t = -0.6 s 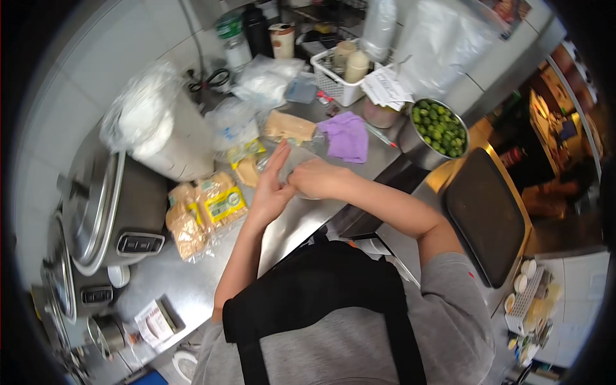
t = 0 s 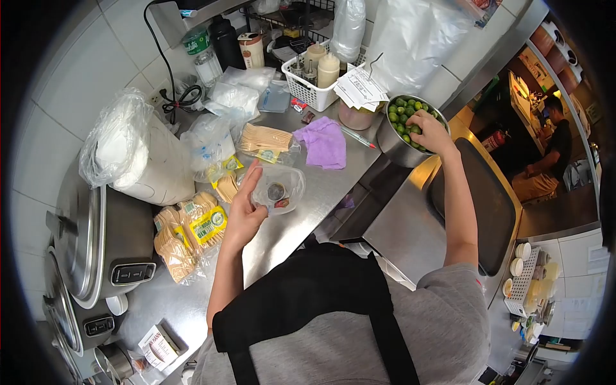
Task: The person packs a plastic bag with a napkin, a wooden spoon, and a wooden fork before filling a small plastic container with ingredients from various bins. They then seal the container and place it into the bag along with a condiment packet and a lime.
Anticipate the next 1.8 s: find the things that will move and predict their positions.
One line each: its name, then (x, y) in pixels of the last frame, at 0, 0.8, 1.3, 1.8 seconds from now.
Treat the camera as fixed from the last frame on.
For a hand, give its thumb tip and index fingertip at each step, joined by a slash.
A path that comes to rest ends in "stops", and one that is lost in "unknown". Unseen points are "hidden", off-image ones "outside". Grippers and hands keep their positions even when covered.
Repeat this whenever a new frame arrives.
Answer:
small green lime: hidden (421, 104) (354, 136) (262, 188)
right hand: (413, 137)/(413, 125) (411, 107)/(410, 97) (267, 201)/(263, 194) (310, 181)/(298, 158)

